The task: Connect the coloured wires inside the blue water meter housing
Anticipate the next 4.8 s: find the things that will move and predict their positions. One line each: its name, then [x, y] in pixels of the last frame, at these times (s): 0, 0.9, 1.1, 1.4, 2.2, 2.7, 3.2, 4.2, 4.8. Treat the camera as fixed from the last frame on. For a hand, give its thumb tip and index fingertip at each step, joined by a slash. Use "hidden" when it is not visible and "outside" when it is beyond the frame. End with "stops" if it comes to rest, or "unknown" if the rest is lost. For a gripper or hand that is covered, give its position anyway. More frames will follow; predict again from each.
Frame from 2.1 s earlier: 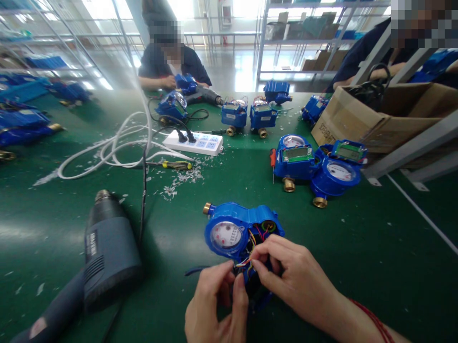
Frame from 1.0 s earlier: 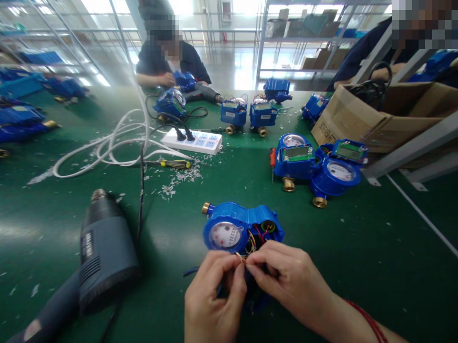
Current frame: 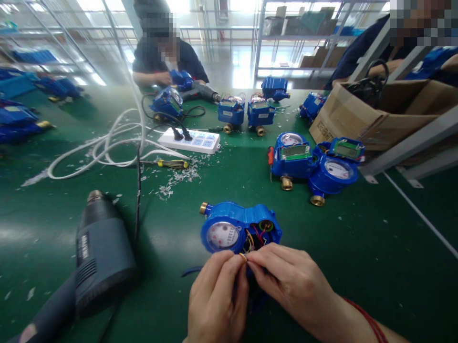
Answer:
left hand: [239, 269]/[245, 261] [240, 263]/[244, 262] [240, 262]/[240, 262] [239, 264]/[240, 267] [240, 273]/[248, 271] [244, 274]/[249, 274] [241, 276]/[250, 268] [232, 264]/[233, 267] [240, 271]/[246, 268]
right hand: [254, 264]/[247, 268] [254, 261]/[248, 266] [254, 264]/[249, 272] [254, 275]/[247, 274] [250, 269]/[239, 265] [254, 266]/[247, 271] [256, 271]/[244, 266] [271, 253]/[266, 257] [250, 268]/[241, 264]

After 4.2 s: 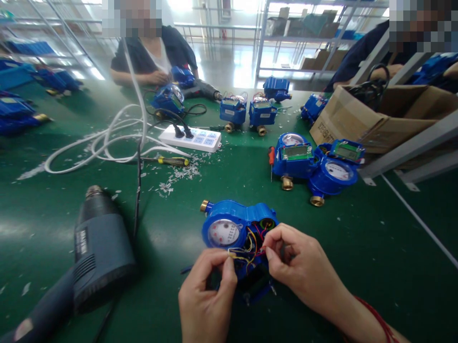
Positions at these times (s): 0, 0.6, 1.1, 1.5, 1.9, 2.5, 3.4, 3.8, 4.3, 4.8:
left hand: [233, 262]/[234, 265] [241, 268]/[247, 266] [243, 262]/[246, 266] [244, 264]/[249, 262] [242, 270]/[249, 265] [246, 266]/[250, 268] [242, 262]/[243, 272] [242, 262]/[242, 271] [232, 259]/[230, 267] [230, 266]/[228, 271]
right hand: [272, 251]/[268, 255] [252, 265]/[243, 261] [253, 257]/[246, 259] [252, 259]/[245, 259] [253, 262]/[246, 263] [259, 259]/[251, 263] [259, 259]/[257, 260] [260, 260]/[257, 260] [267, 257]/[266, 260] [268, 252]/[267, 255]

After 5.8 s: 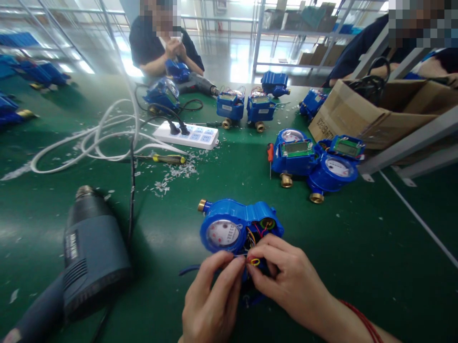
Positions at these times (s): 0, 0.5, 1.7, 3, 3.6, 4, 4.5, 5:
left hand: [231, 271]/[241, 260] [236, 263]/[241, 262] [237, 269]/[239, 264] [229, 266]/[233, 266] [218, 278]/[232, 266] [229, 277]/[237, 269] [226, 268]/[229, 268] [229, 277]/[231, 265]
right hand: [252, 267]/[245, 268] [255, 266]/[249, 268] [254, 269]/[246, 270] [264, 262]/[262, 247] [251, 276]/[244, 264] [249, 270]/[244, 267] [249, 274]/[242, 280] [268, 277]/[267, 266]

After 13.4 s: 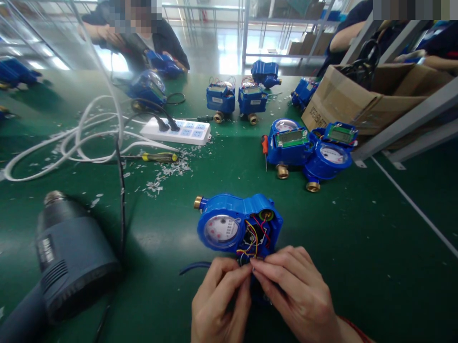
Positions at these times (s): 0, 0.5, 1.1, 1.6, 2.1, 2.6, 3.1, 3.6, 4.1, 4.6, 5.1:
bundle of thin coloured wires: [249, 254] [248, 254] [250, 255] [251, 256] [246, 254] [237, 253] [236, 258] [238, 257] [240, 258] stops
left hand: [245, 280]/[254, 271] [246, 279]/[255, 272] [244, 279]/[253, 274] [245, 274]/[250, 279] [237, 268]/[240, 282] [231, 265]/[236, 256] [233, 272]/[225, 261] [234, 276]/[239, 265] [232, 274]/[235, 267] [204, 266]/[202, 263] [231, 275]/[236, 263]
right hand: [262, 268]/[253, 265] [264, 269]/[251, 267] [264, 268]/[254, 266] [274, 259]/[270, 264] [274, 252]/[274, 245] [247, 261]/[241, 257] [246, 262]/[240, 263] [248, 265]/[246, 268] [247, 268]/[244, 273] [251, 268]/[247, 271] [251, 267]/[246, 273]

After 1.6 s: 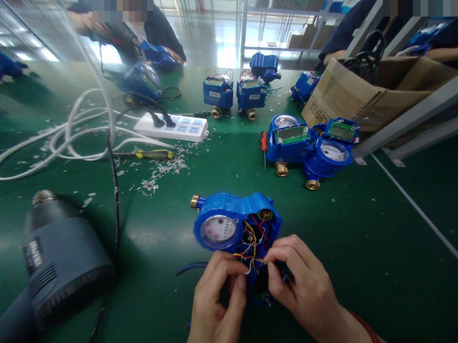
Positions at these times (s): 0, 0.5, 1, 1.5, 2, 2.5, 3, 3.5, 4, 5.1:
bundle of thin coloured wires: [249, 257] [244, 256] [235, 254] [234, 260] [236, 258] [238, 259] [238, 263] [239, 262] [238, 267] [245, 268]
left hand: [243, 276]/[248, 281] [235, 270]/[238, 283] [229, 266]/[234, 258] [231, 274]/[222, 263] [231, 278]/[237, 267] [230, 275]/[233, 269] [200, 269]/[198, 265] [228, 276]/[234, 264] [228, 282]/[233, 282] [238, 291]/[246, 284]
right hand: [273, 261]/[269, 266] [273, 253]/[273, 246] [245, 263]/[238, 259] [244, 264]/[238, 264] [246, 266]/[244, 270] [245, 270]/[242, 275] [249, 270]/[245, 273] [249, 268]/[244, 274] [247, 272]/[245, 279] [262, 284]/[256, 281]

